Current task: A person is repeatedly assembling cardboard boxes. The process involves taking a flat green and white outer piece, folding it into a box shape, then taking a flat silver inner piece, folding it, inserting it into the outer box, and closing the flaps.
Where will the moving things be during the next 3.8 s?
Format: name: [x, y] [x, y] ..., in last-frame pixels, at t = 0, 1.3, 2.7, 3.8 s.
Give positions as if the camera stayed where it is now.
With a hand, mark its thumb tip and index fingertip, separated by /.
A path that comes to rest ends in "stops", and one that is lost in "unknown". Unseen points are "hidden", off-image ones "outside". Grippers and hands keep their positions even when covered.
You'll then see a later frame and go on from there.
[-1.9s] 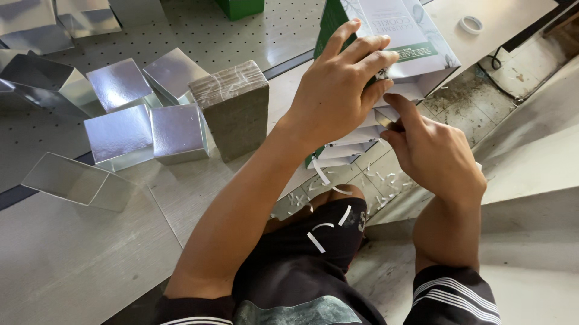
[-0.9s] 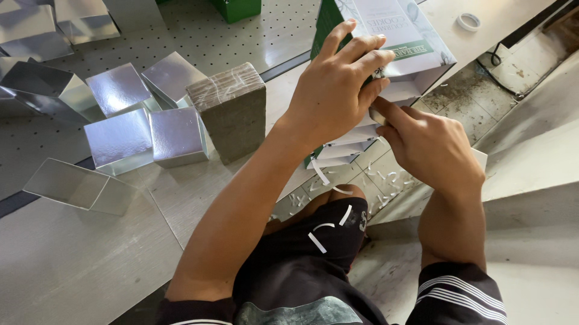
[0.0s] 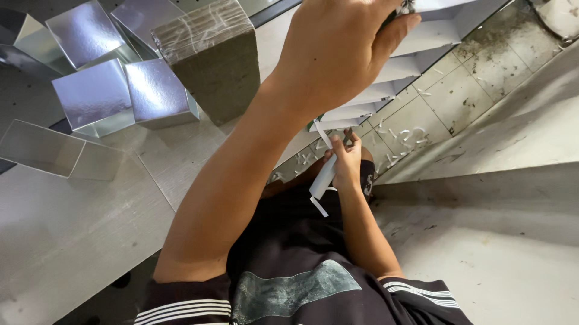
white glue applicator: [326, 174] [380, 128] [293, 5] [288, 28]
brown taped block: [213, 61] [213, 61] [213, 61] [226, 53]
left hand: [414, 22]/[395, 19] [335, 104]/[307, 87] [261, 170]/[250, 152] [260, 162]/[257, 150]
right hand: [333, 142]/[348, 136] [395, 78]/[383, 82] [260, 6]/outside [264, 96]/[261, 75]

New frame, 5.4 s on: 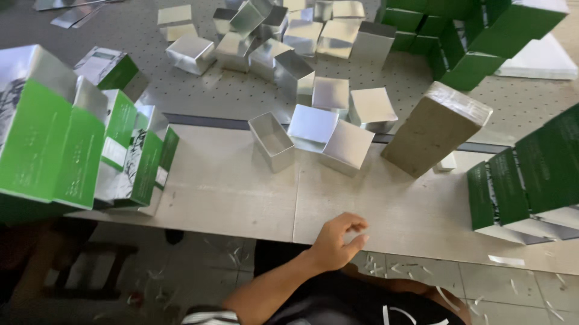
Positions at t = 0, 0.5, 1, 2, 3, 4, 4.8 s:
green and white outer box: hidden [449, 280] [411, 221] [415, 223] [415, 223] [415, 223] [409, 235]
silver inner sleeve: [272, 142] [272, 142] [272, 142] [484, 217] [461, 160] [452, 188] [426, 214]
left hand: [368, 241]/[368, 230] [432, 297]/[447, 268] [353, 218]/[340, 183] [413, 217]/[432, 178] [432, 202]/[411, 142] [413, 243]/[387, 178] [405, 241]/[379, 207]

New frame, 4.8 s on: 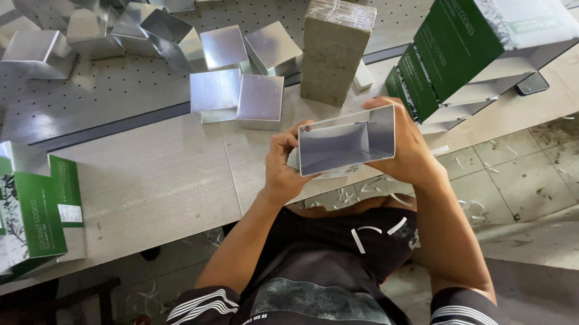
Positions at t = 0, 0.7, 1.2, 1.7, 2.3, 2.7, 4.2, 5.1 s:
brown taped block: [335, 52] [335, 52] [335, 52] [335, 52] [335, 52] [336, 72] hidden hidden
green and white outer box: [333, 170] [331, 178] [333, 177] [338, 173] [527, 186] [560, 107] [345, 129] [333, 145]
silver inner sleeve: [346, 141] [345, 144] [345, 133] [344, 133] [424, 134] [428, 81] hidden hidden
left hand: [331, 177]/[298, 153] [327, 174]/[297, 160] [327, 164]/[295, 160] [323, 181]/[285, 128] [330, 136]/[326, 94] [330, 85]/[313, 56] [320, 180]/[288, 127] [326, 179]/[295, 131]
right hand: [357, 162]/[372, 110] [342, 178]/[376, 135] [341, 182]/[368, 128] [367, 206]/[388, 164] [477, 211]/[472, 177] [545, 172]/outside [335, 189]/[350, 153] unknown

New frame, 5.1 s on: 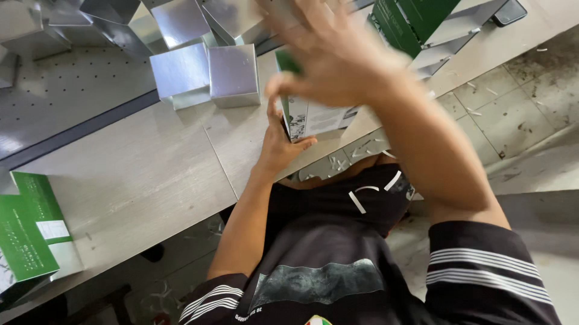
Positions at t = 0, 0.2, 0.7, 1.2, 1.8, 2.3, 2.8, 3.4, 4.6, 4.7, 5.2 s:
green and white outer box: [317, 108] [317, 111] [315, 113] [313, 114] [307, 104] [327, 89] [327, 84] [323, 84] outside outside [206, 91]
silver inner sleeve: hidden hidden hidden hidden hidden hidden hidden hidden [345, 66] [351, 43] [294, 160]
left hand: [315, 145]/[275, 99] [315, 145]/[271, 100] [316, 146]/[275, 101] [314, 145]/[273, 99] [315, 146]/[283, 106] [317, 147]/[290, 117] [314, 144]/[292, 109] [309, 136]/[301, 92] [331, 50]/outside [300, 27]/outside [201, 143]/[232, 111]

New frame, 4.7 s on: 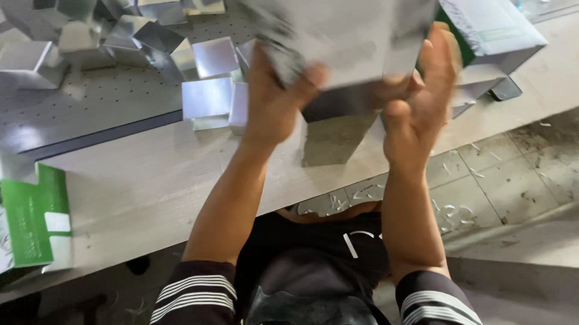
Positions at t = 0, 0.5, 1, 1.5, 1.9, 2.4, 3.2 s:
green and white outer box: [344, 41] [225, 118] [223, 135] [214, 161] [244, 222] outside outside
silver inner sleeve: [353, 99] [292, 191] [293, 190] [286, 191] [308, 188] hidden hidden
left hand: [312, 81]/[278, 36] [212, 161]/[245, 138] [218, 184]/[237, 165] [201, 215]/[206, 184] outside/[114, 255] outside outside
right hand: [400, 104]/[437, 53] [325, 202]/[275, 172] [274, 230]/[296, 233] [298, 227]/[297, 228] [331, 216]/[334, 199] [319, 220]/[314, 199] [314, 229]/[309, 213]

